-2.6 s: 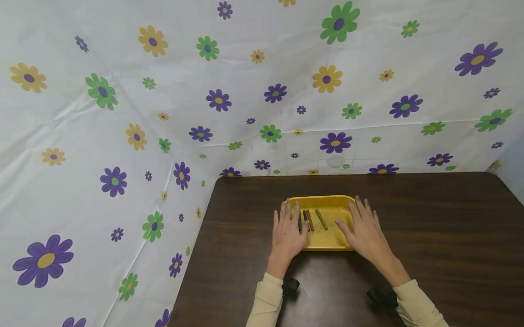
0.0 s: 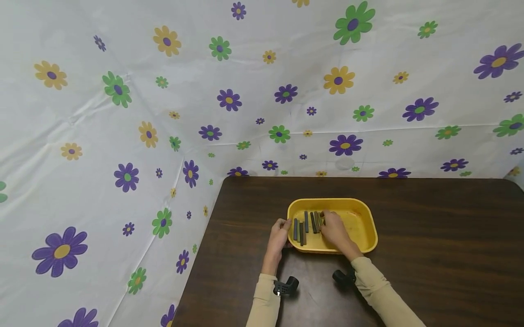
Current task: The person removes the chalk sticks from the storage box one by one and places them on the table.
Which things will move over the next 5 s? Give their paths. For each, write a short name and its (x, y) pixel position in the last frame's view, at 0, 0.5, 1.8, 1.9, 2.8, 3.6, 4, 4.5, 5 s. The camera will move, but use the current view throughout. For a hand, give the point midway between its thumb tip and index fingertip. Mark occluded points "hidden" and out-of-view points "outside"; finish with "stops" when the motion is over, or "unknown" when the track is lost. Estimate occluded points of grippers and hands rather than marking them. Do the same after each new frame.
olive-yellow chalk stick: (320, 222) (319, 221) (315, 220) (317, 220) (347, 210) (380, 210) (389, 215) (398, 224) (402, 228)
right hand: (322, 222) (320, 221) (318, 219) (319, 219) (348, 207) (383, 208) (394, 213) (403, 222) (407, 225)

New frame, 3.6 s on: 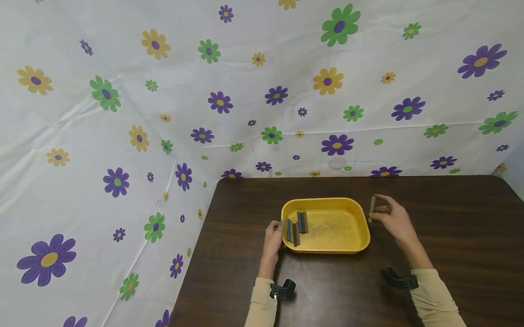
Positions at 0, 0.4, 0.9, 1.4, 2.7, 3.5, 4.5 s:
olive-yellow chalk stick: (372, 209) (381, 213) (390, 222) (394, 226) stops
right hand: (375, 206) (385, 211) (395, 219) (398, 223) (353, 205) (306, 218) (304, 217)

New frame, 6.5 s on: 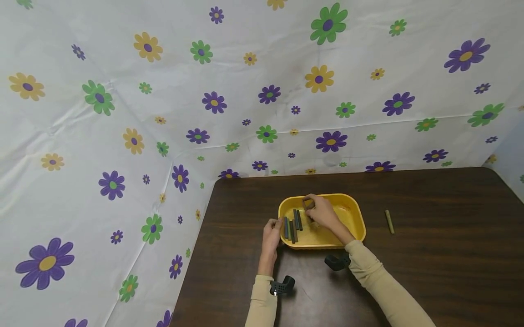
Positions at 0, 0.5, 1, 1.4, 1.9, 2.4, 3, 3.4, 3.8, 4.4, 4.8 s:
brown chalk stick: (307, 211) (326, 202) (361, 197) (383, 202) (393, 207) (397, 216) (393, 220) stops
right hand: (305, 206) (325, 196) (362, 191) (385, 196) (396, 202) (401, 210) (399, 216) (399, 216) (400, 215) (403, 211) (397, 202)

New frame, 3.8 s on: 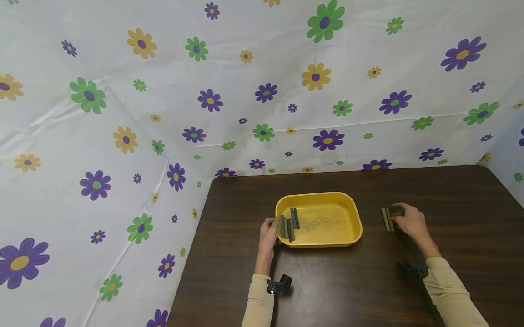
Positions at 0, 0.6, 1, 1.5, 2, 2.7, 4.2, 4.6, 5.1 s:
right hand: (396, 213) (399, 209) (393, 201) (379, 193) (361, 193) (340, 199) (306, 213) (303, 216) (301, 218)

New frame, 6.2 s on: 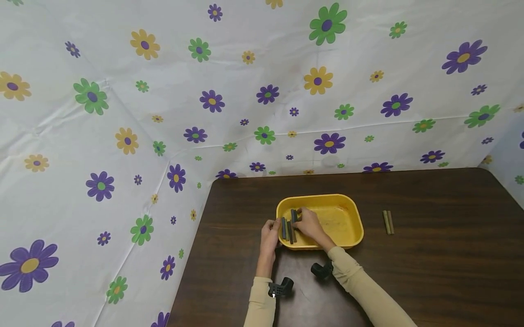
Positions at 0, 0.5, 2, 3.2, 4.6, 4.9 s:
dark green chalk stick: (296, 220) (296, 219) (316, 206) (349, 201) (384, 205) (391, 208)
right hand: (296, 221) (295, 220) (316, 203) (350, 196) (386, 201) (392, 205)

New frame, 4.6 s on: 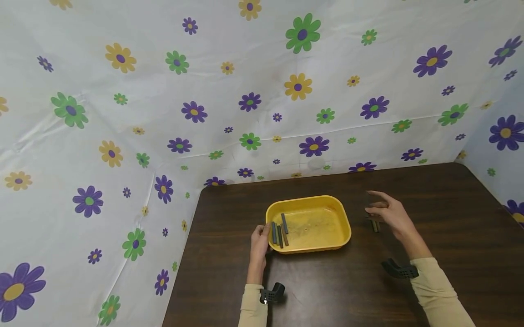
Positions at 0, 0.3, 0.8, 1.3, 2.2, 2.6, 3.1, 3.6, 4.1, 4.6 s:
dark green chalk stick: (368, 204) (374, 207) (384, 214) (387, 219) (381, 219) (381, 220) (381, 220) (381, 220) hidden hidden
right hand: (370, 200) (376, 204) (386, 210) (392, 216) (389, 216) (390, 211) (383, 204) (375, 200) (366, 197) (356, 198)

